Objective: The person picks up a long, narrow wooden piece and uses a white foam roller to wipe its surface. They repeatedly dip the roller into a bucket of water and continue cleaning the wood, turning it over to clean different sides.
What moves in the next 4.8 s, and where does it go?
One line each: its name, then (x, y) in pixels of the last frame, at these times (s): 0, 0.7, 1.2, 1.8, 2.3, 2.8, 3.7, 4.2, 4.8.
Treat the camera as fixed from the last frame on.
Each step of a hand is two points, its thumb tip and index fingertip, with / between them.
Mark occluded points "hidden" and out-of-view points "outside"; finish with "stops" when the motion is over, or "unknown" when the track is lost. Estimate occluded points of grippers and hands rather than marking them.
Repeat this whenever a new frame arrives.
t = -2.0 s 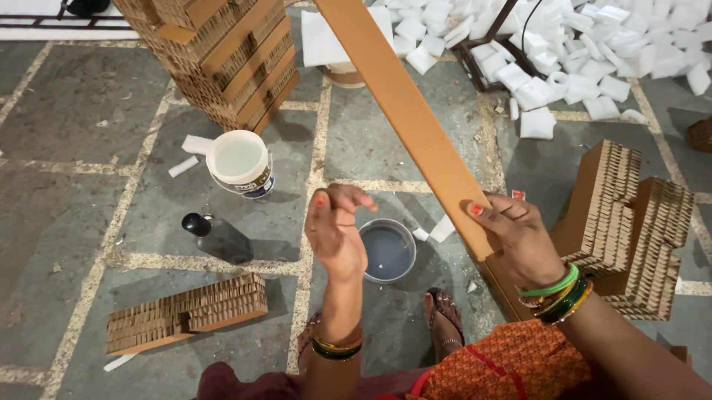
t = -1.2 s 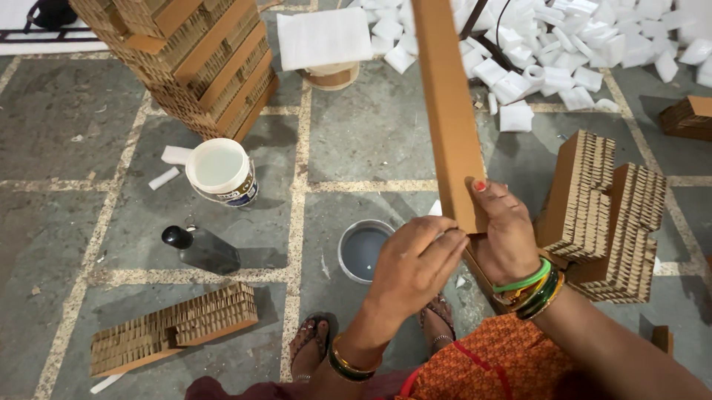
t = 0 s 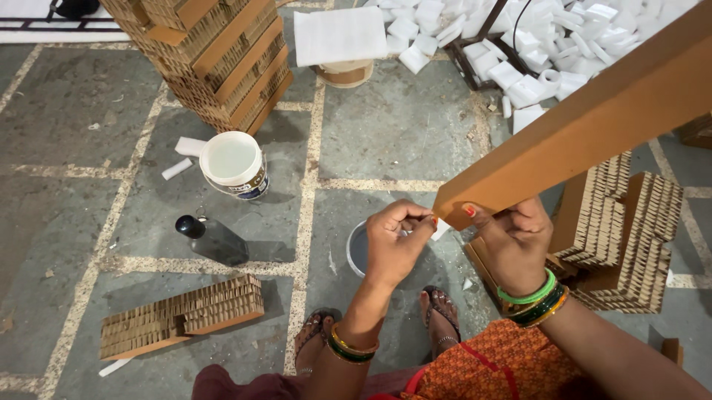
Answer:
long brown L-shaped edge board: (578, 128) (575, 126) (582, 140) (586, 136) (578, 142) (570, 146) (234, 158) (236, 266) (208, 235)
long white foam strip: (441, 229) (441, 229) (441, 229) (441, 229) (441, 229) (441, 229) (441, 229) (441, 229) (441, 209)
left hand: (432, 220)/(431, 214) (415, 211)/(411, 214) (436, 229)/(424, 233) (439, 222)/(437, 211) (430, 220)/(428, 216) (413, 207)/(410, 206) (257, 199)/(309, 152) (199, 233)/(232, 214) (224, 252)/(243, 235)
right hand: (473, 210)/(483, 197) (466, 212)/(473, 201) (492, 211)/(510, 192) (488, 211)/(506, 197) (484, 214)/(499, 196) (483, 220)/(494, 202) (427, 275)/(415, 254) (471, 307)/(469, 302) (423, 232)/(442, 215)

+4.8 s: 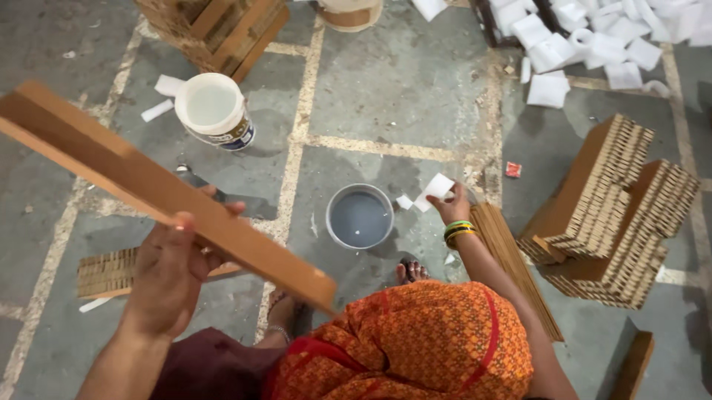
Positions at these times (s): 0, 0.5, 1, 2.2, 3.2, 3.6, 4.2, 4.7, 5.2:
long brown L-shaped edge board: (167, 194) (169, 183) (157, 188) (236, 193) (351, 194) (329, 185) (353, 205) (347, 188) (363, 205)
long white foam strip: (434, 192) (419, 170) (357, 207) (375, 207) hidden hidden hidden hidden hidden
left hand: (182, 216)/(212, 194) (249, 222)/(228, 178) (252, 223)/(224, 177) (297, 241)/(270, 187) (391, 237)/(385, 205) (400, 247)/(399, 192) (411, 252)/(403, 203) (405, 249)/(406, 212) (413, 255)/(410, 221)
right hand: (427, 195)/(451, 179) (440, 157)/(448, 151) (368, 208)/(382, 190) (392, 181)/(389, 194) (469, 247)/(525, 193) (448, 305)/(485, 265) (440, 285)/(477, 246) (475, 288)/(471, 237) (458, 305)/(471, 261)

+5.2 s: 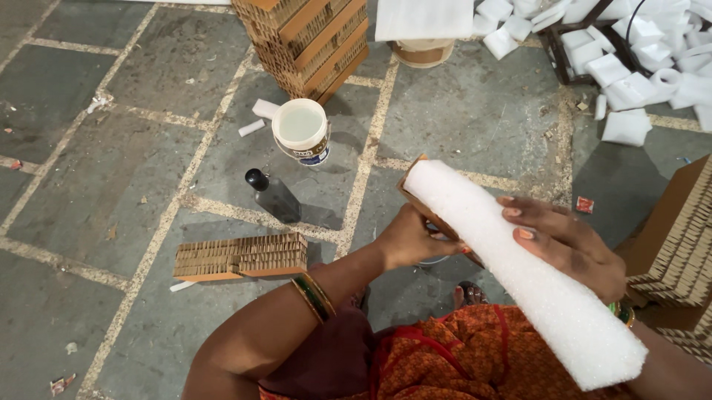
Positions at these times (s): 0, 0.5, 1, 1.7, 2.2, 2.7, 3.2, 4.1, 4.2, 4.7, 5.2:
long brown L-shaped edge board: (421, 207) (417, 207) (396, 191) (406, 199) (400, 195) (429, 210) (433, 208) (404, 195) (413, 201) (343, 193) (296, 194)
long white foam strip: (523, 267) (535, 270) (524, 279) (521, 278) (517, 281) (515, 258) (542, 224) (507, 236) (506, 221) (496, 190) (432, 226)
left hand: (465, 253)/(463, 225) (462, 249)/(456, 190) (453, 248)/(452, 201) (459, 254)/(457, 213) (463, 258)/(458, 205) (470, 255)/(467, 218) (460, 255)/(456, 206) (453, 244)/(449, 212) (449, 249)/(445, 210) (390, 219)/(371, 172) (346, 216)/(323, 174)
right hand: (506, 275)/(517, 232) (524, 279)/(533, 231) (504, 291)/(507, 239) (497, 285)/(512, 239) (502, 287)/(511, 255) (497, 258)/(515, 224) (516, 220)/(537, 189) (491, 238)/(503, 207) (489, 221)/(504, 191) (481, 204)/(489, 194) (429, 240)/(442, 236)

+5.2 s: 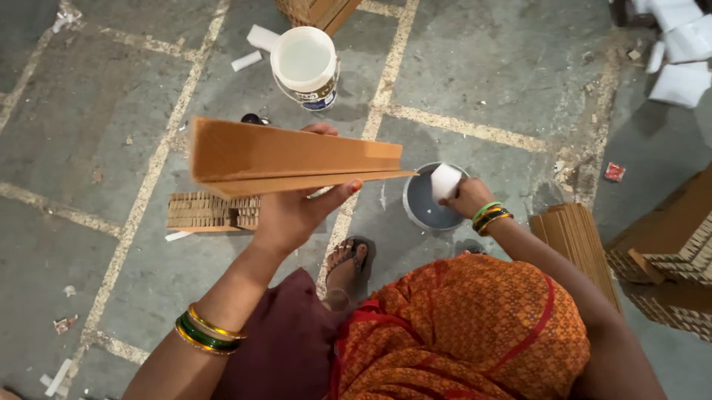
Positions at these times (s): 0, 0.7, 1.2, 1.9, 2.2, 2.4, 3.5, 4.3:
long brown L-shaped edge board: (295, 159) (321, 191) (315, 180) (400, 143) (423, 153) (447, 178) (461, 184) (439, 191)
long white foam strip: (446, 182) (462, 185) (471, 172) (606, 243) (581, 280) (572, 317) (590, 323) (553, 314)
left hand: (355, 187)/(329, 134) (369, 211)/(344, 149) (359, 213)/(341, 152) (457, 205)/(455, 133) (485, 219)/(496, 148) (482, 208)/(504, 160) (476, 225)/(505, 161) (468, 209)/(489, 155)
right hand: (441, 198)/(456, 194) (459, 186)/(461, 188) (476, 171)/(472, 173) (582, 254)/(596, 211) (549, 290)/(583, 232) (533, 296)/(557, 249) (538, 282)/(558, 243) (518, 292)/(531, 243)

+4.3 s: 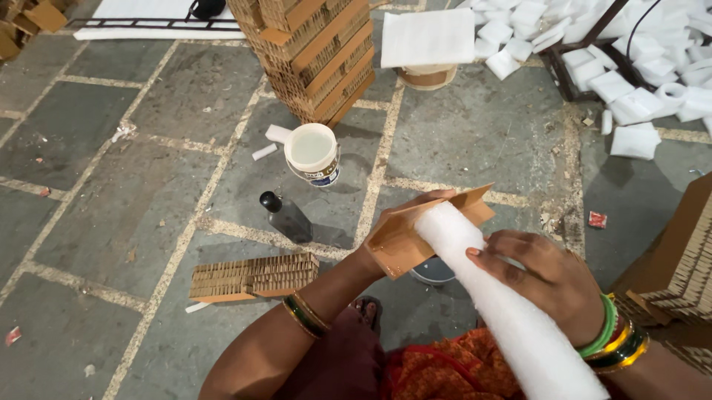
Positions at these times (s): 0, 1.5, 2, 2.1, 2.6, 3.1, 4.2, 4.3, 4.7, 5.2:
long brown L-shaped edge board: (414, 228) (428, 223) (424, 218) (425, 219) (428, 222) (424, 220) (390, 231) (392, 233) (398, 242) (401, 238)
long white foam strip: (506, 311) (542, 296) (491, 323) (489, 321) (515, 308) (474, 319) (491, 294) (498, 288) (528, 302) (494, 326)
left hand: (439, 241)/(449, 196) (445, 256)/(453, 196) (441, 256)/(447, 201) (439, 251)/(445, 201) (440, 251)/(449, 200) (438, 261)/(443, 203) (426, 257)/(425, 204) (425, 257)/(425, 202) (424, 256)/(435, 208) (421, 263)/(420, 209)
right hand: (479, 299)/(476, 253) (488, 288)/(489, 244) (481, 317)/(467, 286) (480, 319)/(466, 287) (489, 303)/(481, 258) (478, 326)/(463, 293) (468, 286)/(460, 244) (472, 281)/(466, 240) (483, 286)/(478, 248) (463, 309)/(448, 263)

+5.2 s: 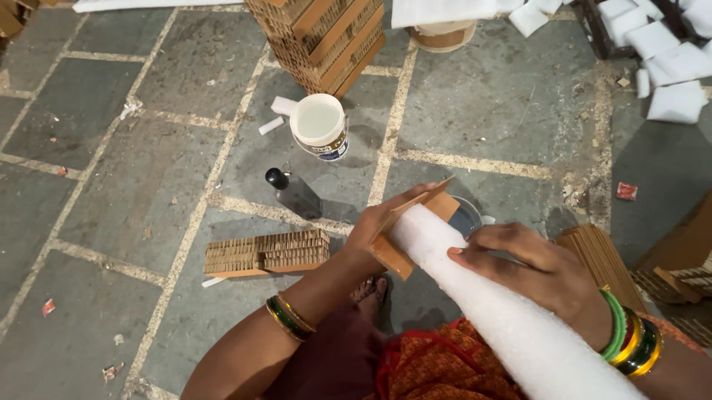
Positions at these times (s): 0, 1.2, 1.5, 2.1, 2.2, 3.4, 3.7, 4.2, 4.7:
long brown L-shaped edge board: (412, 217) (374, 210) (380, 211) (380, 209) (383, 211) (352, 206) (341, 193) (347, 215) (352, 214)
long white foam strip: (506, 317) (492, 234) (515, 240) (518, 274) (516, 269) (487, 207) (469, 189) (450, 204) (456, 215)
left hand: (431, 243)/(432, 185) (414, 231)/(397, 172) (422, 230)/(401, 166) (439, 242)/(427, 179) (437, 240)/(424, 177) (394, 221)/(378, 165) (380, 209)/(367, 163) (373, 221)/(360, 176) (378, 220)/(367, 175)
right hand: (473, 297)/(458, 248) (477, 238)/(464, 198) (477, 229)/(473, 193) (476, 257)/(473, 211) (474, 252)/(471, 209) (486, 203)/(478, 178) (462, 214)/(468, 196) (451, 222)/(459, 210) (451, 233)/(465, 232)

